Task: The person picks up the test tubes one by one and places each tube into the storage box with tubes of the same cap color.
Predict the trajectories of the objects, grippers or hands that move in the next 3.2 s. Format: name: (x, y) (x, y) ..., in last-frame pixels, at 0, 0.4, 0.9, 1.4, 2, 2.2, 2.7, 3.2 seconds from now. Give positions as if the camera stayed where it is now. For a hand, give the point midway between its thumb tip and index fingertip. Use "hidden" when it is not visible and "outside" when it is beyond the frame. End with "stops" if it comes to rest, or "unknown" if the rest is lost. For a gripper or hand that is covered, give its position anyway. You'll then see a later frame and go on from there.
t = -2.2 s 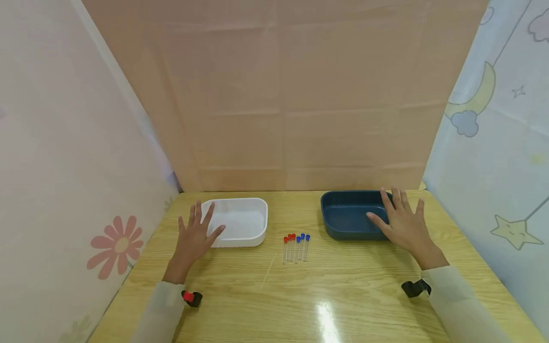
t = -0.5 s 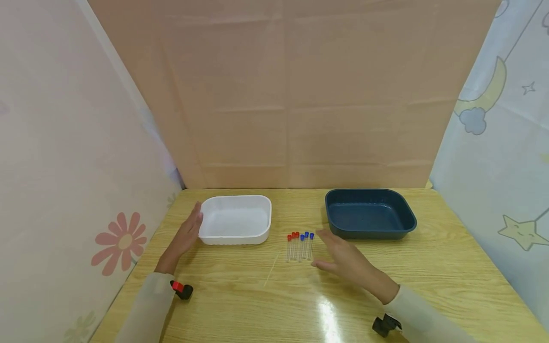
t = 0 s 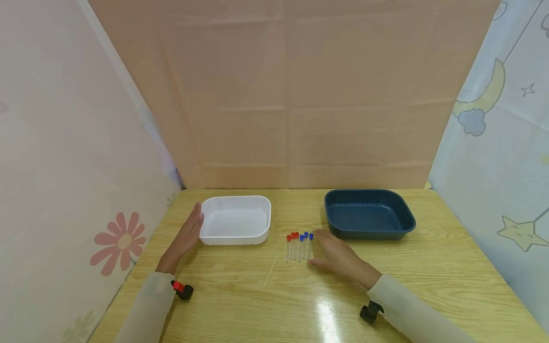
blue-capped clear test tube: (310, 247) (310, 247) (310, 247) (309, 246) (296, 234) (288, 230) (276, 225) (264, 216)
right hand: (316, 249) (315, 249) (314, 248) (313, 248) (300, 234) (292, 230) (279, 224) (268, 217)

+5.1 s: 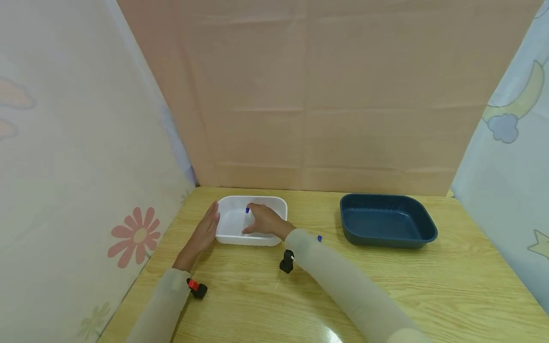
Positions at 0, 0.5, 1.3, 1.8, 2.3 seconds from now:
right hand: (246, 223) (247, 226) (248, 230) (248, 223) (267, 224)

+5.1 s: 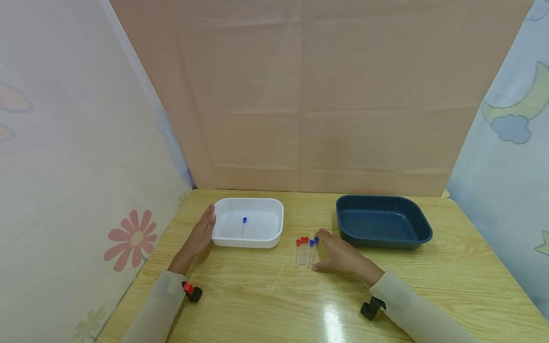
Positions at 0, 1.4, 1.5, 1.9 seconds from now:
blue-capped clear test tube: (315, 252) (300, 235) (298, 233) (288, 227)
right hand: (319, 252) (303, 235) (300, 234) (290, 227)

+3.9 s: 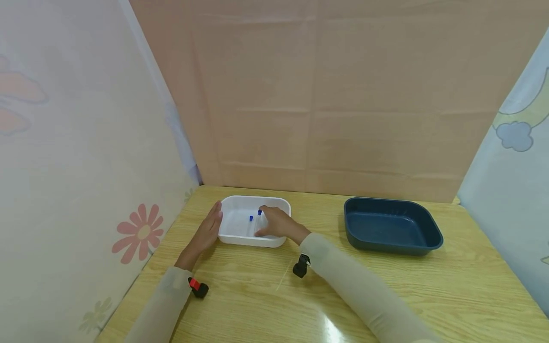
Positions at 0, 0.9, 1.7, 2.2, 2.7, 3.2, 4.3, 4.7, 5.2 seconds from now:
right hand: (259, 224) (256, 228) (254, 228) (261, 223) (272, 230) (285, 237) (313, 248) (319, 253) (321, 257)

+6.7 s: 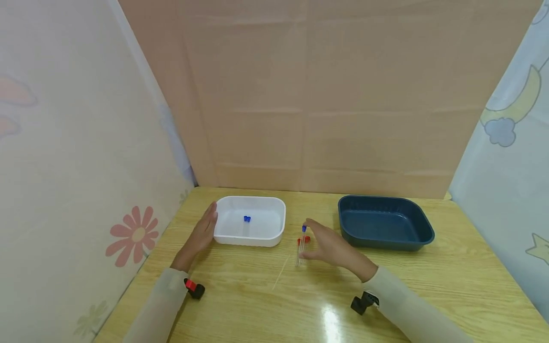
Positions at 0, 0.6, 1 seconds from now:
blue-capped clear test tube: (302, 241) (289, 231) (281, 227)
right hand: (306, 241) (291, 233) (284, 227)

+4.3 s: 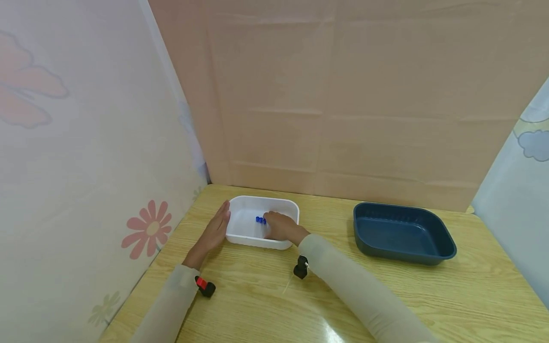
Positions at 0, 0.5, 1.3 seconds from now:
right hand: (266, 234) (266, 229) (274, 220)

